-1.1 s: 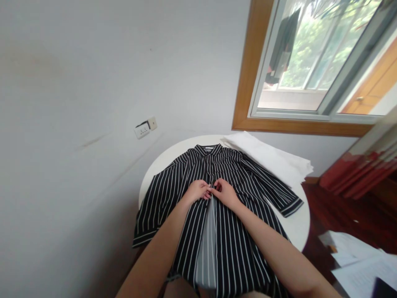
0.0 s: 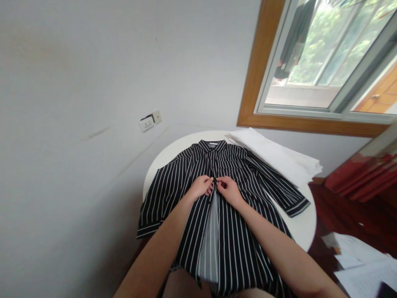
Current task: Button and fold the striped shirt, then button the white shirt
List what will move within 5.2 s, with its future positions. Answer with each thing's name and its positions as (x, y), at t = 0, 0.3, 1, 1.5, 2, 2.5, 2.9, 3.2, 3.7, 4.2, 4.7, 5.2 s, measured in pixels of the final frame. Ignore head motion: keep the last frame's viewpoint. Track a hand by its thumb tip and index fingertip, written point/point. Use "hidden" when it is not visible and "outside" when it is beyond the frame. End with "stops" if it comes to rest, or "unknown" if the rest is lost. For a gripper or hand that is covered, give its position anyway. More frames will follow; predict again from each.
left hand: (213, 178)/(213, 185) (213, 179)/(213, 184) (214, 180)/(213, 185) (216, 179)/(213, 185) (210, 181)/(211, 185) (210, 182)/(211, 186) (210, 181)/(212, 184) (212, 181)/(213, 185) (208, 181)/(212, 179) (208, 201)/(209, 202) (211, 205)/(208, 204) (217, 202)/(214, 208)
right hand: (218, 184)/(215, 181) (218, 185)/(214, 181) (218, 182)/(213, 181) (217, 184)/(213, 181) (217, 182)/(213, 181) (217, 182)/(214, 181) (217, 182)/(215, 183) (215, 179)/(216, 184) (218, 178)/(216, 182) (224, 202)/(224, 202) (226, 196)/(224, 198) (225, 205)/(222, 204)

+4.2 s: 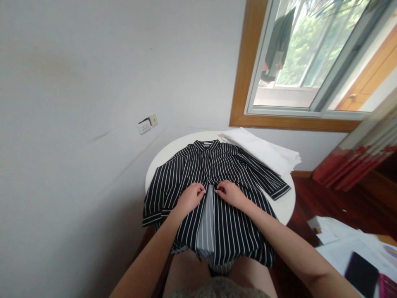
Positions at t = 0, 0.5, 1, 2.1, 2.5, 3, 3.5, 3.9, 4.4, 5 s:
left hand: (204, 190)/(205, 192) (206, 194)/(204, 194) (211, 190)/(209, 196) (209, 193)/(209, 195) (209, 192)/(209, 196) (209, 190)/(208, 195) (212, 180)/(211, 187) (210, 182)/(210, 186) (212, 184)/(211, 187) (213, 186)/(213, 190)
right hand: (217, 191)/(217, 191) (219, 186)/(217, 188) (218, 192)/(215, 191) (215, 196)/(210, 193) (212, 193)/(210, 192) (210, 193)/(210, 191) (212, 187)/(209, 183) (211, 187)/(210, 184) (212, 182)/(214, 187) (214, 185)/(214, 190)

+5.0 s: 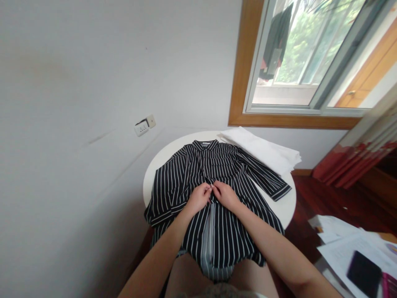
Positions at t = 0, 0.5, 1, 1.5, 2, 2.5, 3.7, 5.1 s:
black and white striped shirt: (210, 188) (209, 189) (210, 188) (210, 189) (209, 190) (207, 179) stops
left hand: (212, 188)/(212, 192) (210, 191)/(211, 193) (210, 190)/(210, 193) (207, 186)/(204, 191) (198, 172)/(196, 166) (198, 160)/(196, 155) (208, 186)/(205, 186) (207, 184)/(204, 187)
right hand: (213, 187)/(214, 192) (212, 189)/(213, 193) (213, 184)/(215, 192) (219, 182)/(215, 186) (217, 173)/(220, 165) (214, 161)/(217, 155) (217, 183)/(215, 180) (215, 182)/(213, 181)

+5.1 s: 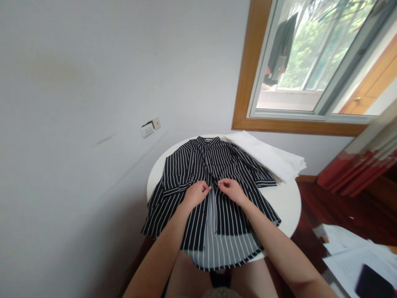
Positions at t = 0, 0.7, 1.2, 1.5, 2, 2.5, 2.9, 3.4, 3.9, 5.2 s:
right hand: (219, 186)/(217, 185) (214, 190)/(214, 188) (214, 190)/(212, 189) (214, 191)/(212, 189) (213, 191)/(211, 190) (213, 190)/(210, 190) (213, 191)/(210, 189) (212, 191)/(210, 190) (214, 191)/(209, 189) (213, 185)/(215, 194)

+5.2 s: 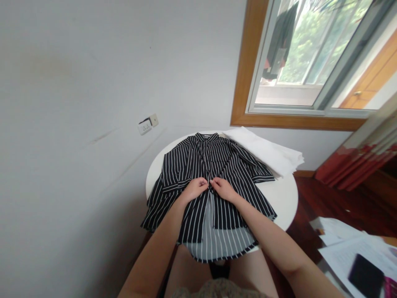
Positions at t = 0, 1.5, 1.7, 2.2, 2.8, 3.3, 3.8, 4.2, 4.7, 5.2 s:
black and white striped shirt: (209, 178) (208, 170) (208, 170) (209, 170) (209, 170) (211, 169) (208, 169) stops
left hand: (208, 185)/(208, 188) (199, 166)/(196, 161) (200, 166)/(201, 162) (208, 183)/(205, 184) (211, 185)/(205, 187) (217, 180)/(211, 186) (215, 182)/(211, 186) (213, 184)/(211, 187) stops
right hand: (211, 181)/(213, 189) (220, 170)/(220, 163) (222, 167)/(222, 161) (214, 181)/(215, 180) (219, 181)/(216, 180) (221, 177)/(218, 177) (218, 183)/(214, 180) (218, 184)/(214, 181) (217, 185)/(213, 181) (212, 188)/(211, 183)

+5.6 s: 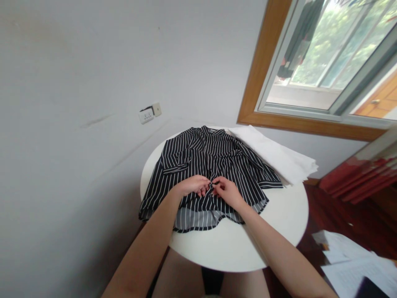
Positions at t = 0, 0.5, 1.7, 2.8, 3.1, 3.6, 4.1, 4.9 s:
black and white striped shirt: (209, 170) (209, 169) (209, 169) (210, 169) (210, 169) (211, 169) (213, 182) (212, 193)
left hand: (213, 182)/(209, 188) (214, 184)/(207, 188) (210, 184)/(206, 186) (214, 182)/(210, 185) (215, 182)/(211, 185) (203, 176)/(202, 167) (201, 192)/(201, 179) (200, 188)/(198, 175)
right hand: (214, 186)/(212, 184) (213, 187)/(212, 184) (216, 184)/(213, 185) (216, 177)/(215, 183) (215, 178)/(216, 185) (225, 177)/(226, 169) (230, 195)/(230, 182) (226, 186)/(229, 174)

